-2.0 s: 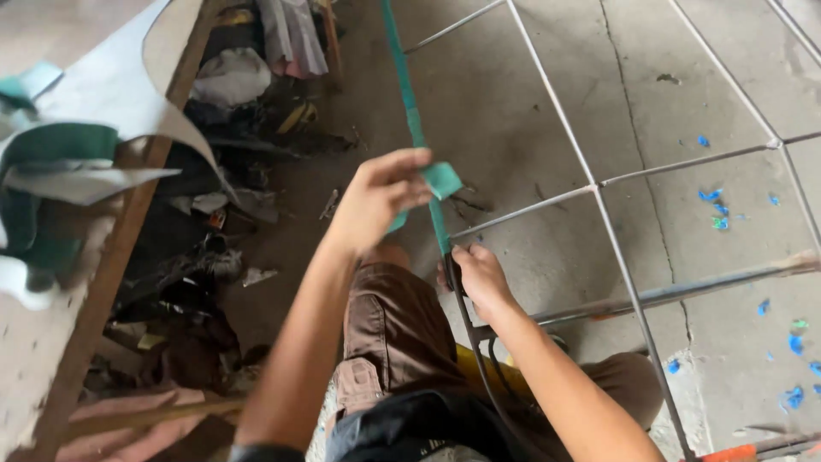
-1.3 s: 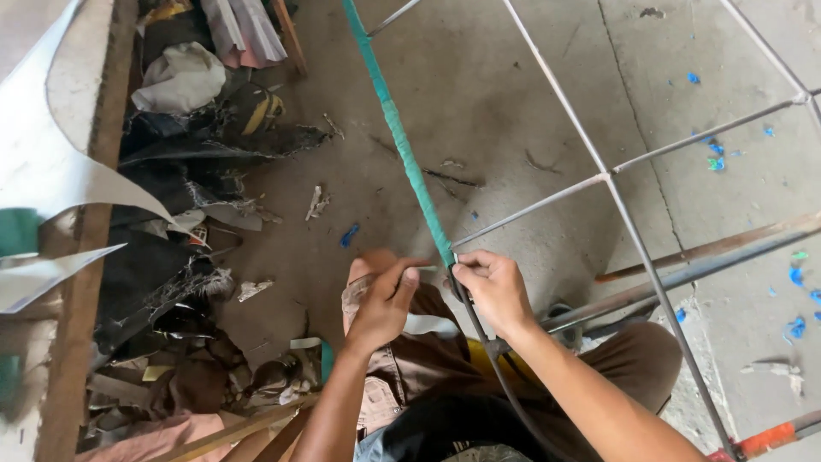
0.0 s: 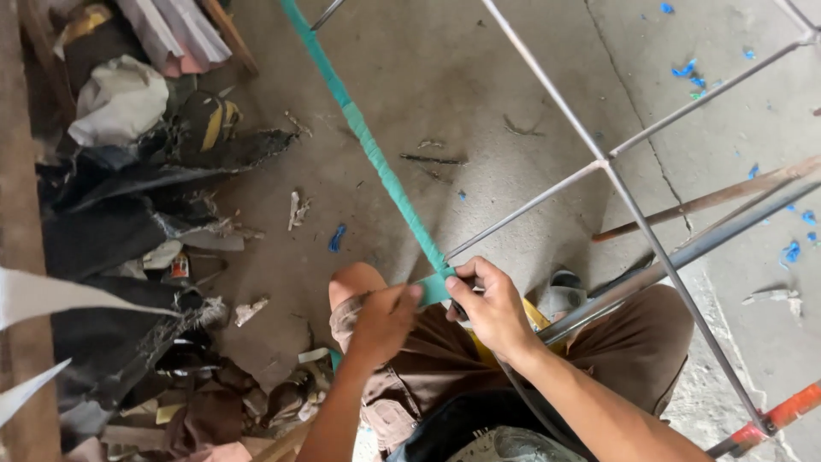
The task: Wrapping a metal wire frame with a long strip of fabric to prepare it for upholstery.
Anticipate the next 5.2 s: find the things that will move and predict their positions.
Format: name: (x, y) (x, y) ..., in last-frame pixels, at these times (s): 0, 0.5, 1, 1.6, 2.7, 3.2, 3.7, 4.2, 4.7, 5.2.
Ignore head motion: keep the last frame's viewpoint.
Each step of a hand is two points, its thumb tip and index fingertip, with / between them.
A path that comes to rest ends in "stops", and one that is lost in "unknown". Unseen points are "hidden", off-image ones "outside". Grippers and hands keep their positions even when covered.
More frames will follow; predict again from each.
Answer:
green fabric strip with white backing: (432, 289) (466, 243) (452, 266) (480, 276) (432, 304) (463, 283) (468, 319) (450, 309) (455, 302) (465, 304)
black rubber strip: (521, 389) (532, 394) (542, 415) (544, 422) (502, 385) (507, 373) (507, 373) (507, 373) (507, 373) (521, 322)
left hand: (420, 281)/(414, 319) (485, 231)/(483, 241) (426, 284)/(421, 268) (498, 262)/(474, 272) (412, 307)/(407, 353) (478, 244)/(477, 260) (445, 277)/(457, 296) (473, 315)/(450, 337) (465, 316)/(463, 329) (479, 327)/(484, 307)
right hand: (449, 279)/(448, 277) (452, 280)/(458, 279) (449, 283)/(444, 308) (455, 291)/(451, 312) (458, 295)/(455, 267) (479, 295)/(465, 270) (468, 356)/(487, 346) (520, 388)/(523, 384) outside (572, 360)/(542, 347)

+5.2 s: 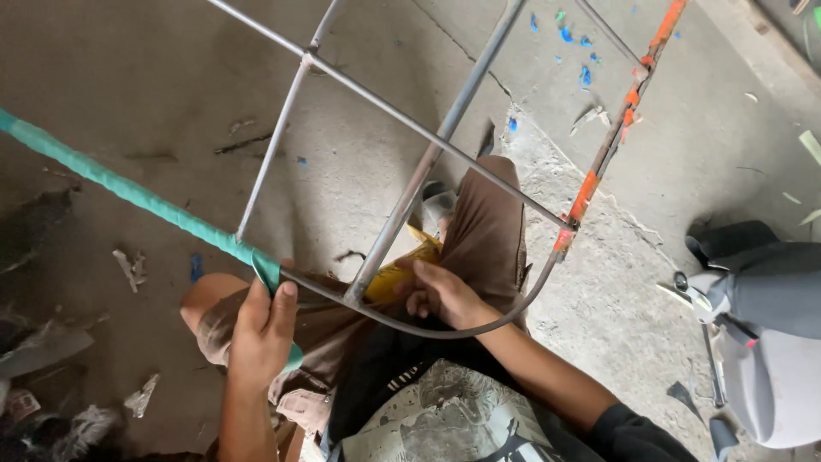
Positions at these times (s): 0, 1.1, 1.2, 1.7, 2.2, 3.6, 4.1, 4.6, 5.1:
black rubber strip: (351, 255) (390, 342) (394, 345) (417, 351) (420, 340) (441, 334) (440, 327) (428, 354) (444, 374)
left hand: (288, 287)/(297, 264) (293, 289)/(303, 264) (290, 288)/(304, 268) (305, 285)/(298, 270) (302, 288)/(298, 266) (302, 287)/(296, 264) (280, 282)/(293, 277) (277, 276)/(295, 265) (274, 270)/(295, 266)
right hand: (414, 262)/(396, 264) (443, 372)/(442, 372) (452, 379)/(450, 379) (480, 390)/(490, 390) (501, 358)/(505, 346) (532, 318)/(519, 306) (552, 328)/(540, 333) (541, 376)/(527, 394) (551, 390)/(548, 414)

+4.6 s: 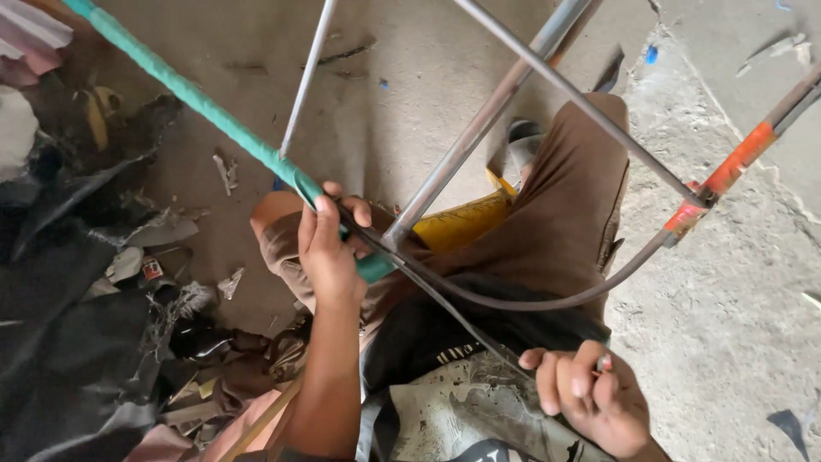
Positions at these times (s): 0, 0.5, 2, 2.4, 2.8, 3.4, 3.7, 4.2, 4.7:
green fabric strip with white backing: (308, 189) (307, 185) (304, 181) (324, 176) (319, 200) (316, 204) (313, 202) (319, 203) (316, 209)
black rubber strip: (459, 318) (469, 326) (438, 321) (435, 293) (441, 281) (390, 272) (346, 257) (352, 227) (344, 233)
left hand: (320, 197)/(340, 188) (319, 189)/(341, 189) (320, 184)/(345, 193) (330, 182)/(365, 207) (342, 203)/(348, 237) (335, 212)/(340, 225) (327, 213)/(341, 226) (337, 214)/(345, 223) (315, 223)/(341, 228)
right hand: (603, 374)/(579, 389) (613, 392)/(601, 416) (453, 304)/(447, 238) (380, 241)/(383, 199) (381, 255)/(382, 199) (393, 288)/(405, 242) (334, 290)/(333, 248) (339, 243)/(346, 219) (348, 249)/(376, 252)

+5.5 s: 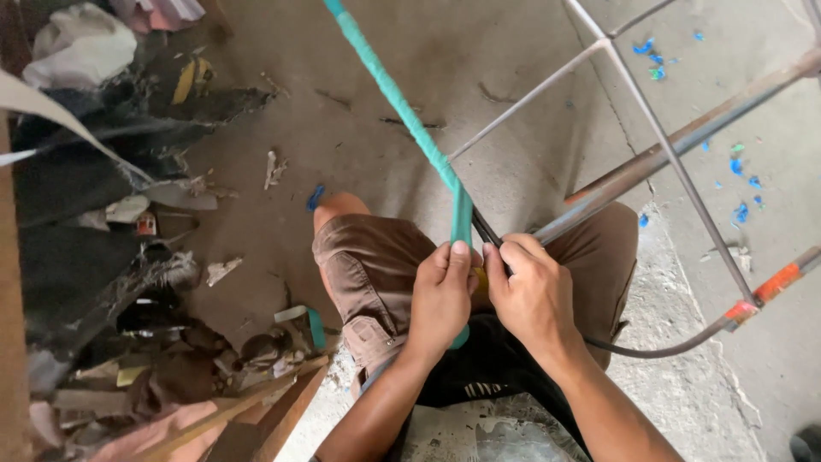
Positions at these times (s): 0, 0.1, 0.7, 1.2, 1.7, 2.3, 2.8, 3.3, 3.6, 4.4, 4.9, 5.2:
green fabric strip with white backing: (460, 218) (459, 223) (437, 236) (438, 237) (497, 206) (489, 217) (468, 186) (468, 203) (437, 236) (478, 218) (479, 208) (481, 201)
black rubber strip: (484, 231) (482, 233) (479, 229) (476, 223) (473, 227) (471, 217) (471, 216) (481, 233) (482, 228) (474, 229) (481, 235) (486, 235)
left hand: (458, 241)/(481, 266) (454, 244)/(481, 269) (413, 275)/(429, 303) (418, 262)/(430, 290) (528, 190)/(525, 193) (528, 224)/(523, 223) (427, 192)/(425, 183) (451, 193)/(457, 219) (415, 248)/(408, 294) (500, 210)/(484, 212) (468, 214)/(453, 195) (467, 202)/(469, 215)
right hand: (484, 249)/(501, 270) (485, 249)/(498, 272) (488, 247)/(496, 264) (488, 242)/(494, 261) (481, 245)/(494, 277) (478, 238)/(485, 270) (479, 237)/(494, 264) (483, 244)/(496, 267) (490, 247)/(506, 275) (478, 248)/(485, 274) (477, 250)/(491, 266) (489, 255)/(502, 273)

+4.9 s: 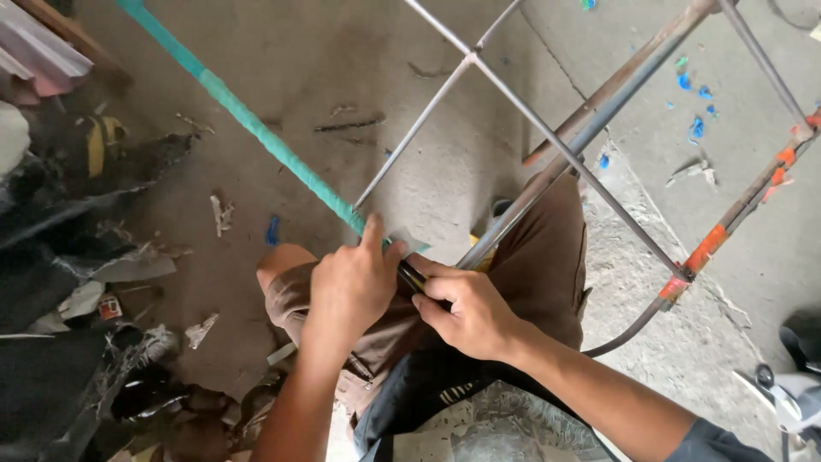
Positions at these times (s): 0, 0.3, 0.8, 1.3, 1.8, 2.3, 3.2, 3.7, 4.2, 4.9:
green fabric strip with white backing: (408, 244) (403, 244) (375, 300) (442, 242) (412, 251) (430, 268) (402, 287) (423, 251) (422, 255) (425, 293)
black rubber strip: (413, 278) (417, 280) (419, 274) (418, 280) (422, 279) (420, 281) (417, 284) (424, 283) (426, 282) (534, 317)
left hand: (401, 250)/(382, 229) (391, 247)/(397, 260) (354, 339)/(344, 389) (467, 221)/(440, 232) (367, 262)/(365, 245) (418, 276)/(421, 295) (414, 263)/(394, 277) (429, 237)/(398, 237) (379, 252)/(374, 248) (415, 282)/(421, 326)
right hand: (412, 297)/(431, 307) (424, 302)/(443, 313) (426, 302)/(447, 313) (418, 299)/(453, 314) (425, 302)/(460, 318) (433, 306)/(450, 318) (415, 302)/(428, 310) (419, 295)/(454, 313) (424, 297)/(450, 311) (426, 312)/(435, 312)

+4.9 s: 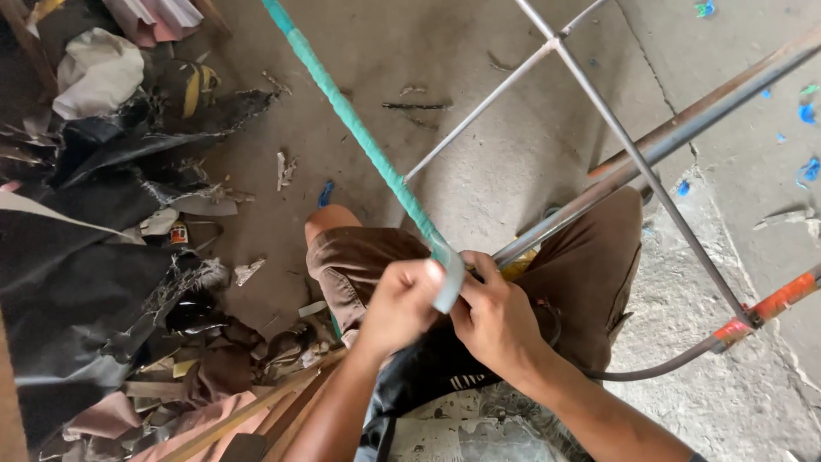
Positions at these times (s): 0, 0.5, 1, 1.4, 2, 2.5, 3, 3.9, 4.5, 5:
green fabric strip with white backing: (449, 273) (425, 305) (482, 242) (474, 241) (464, 250) (450, 246) (446, 249) (449, 275) (430, 300) (442, 283)
black rubber strip: (555, 323) (454, 275) (463, 273) (455, 273) (460, 294) (465, 339) (513, 373) (476, 295) (465, 296) (464, 290)
left hand: (441, 261)/(439, 304) (410, 343)/(387, 383) (496, 224)/(463, 224) (480, 205)/(469, 181) (452, 250)/(447, 270) (441, 251)/(446, 266) (442, 248)/(449, 262) (424, 263)/(444, 293) (417, 318)/(415, 365) (434, 293)/(418, 319)
right hand: (447, 294)/(456, 296) (449, 289)/(462, 301) (454, 281)/(470, 294) (448, 282)/(474, 305) (453, 308)/(474, 311) (468, 384)/(478, 427) outside (461, 300)/(484, 292) (461, 307)/(481, 327) (468, 302)/(487, 321)

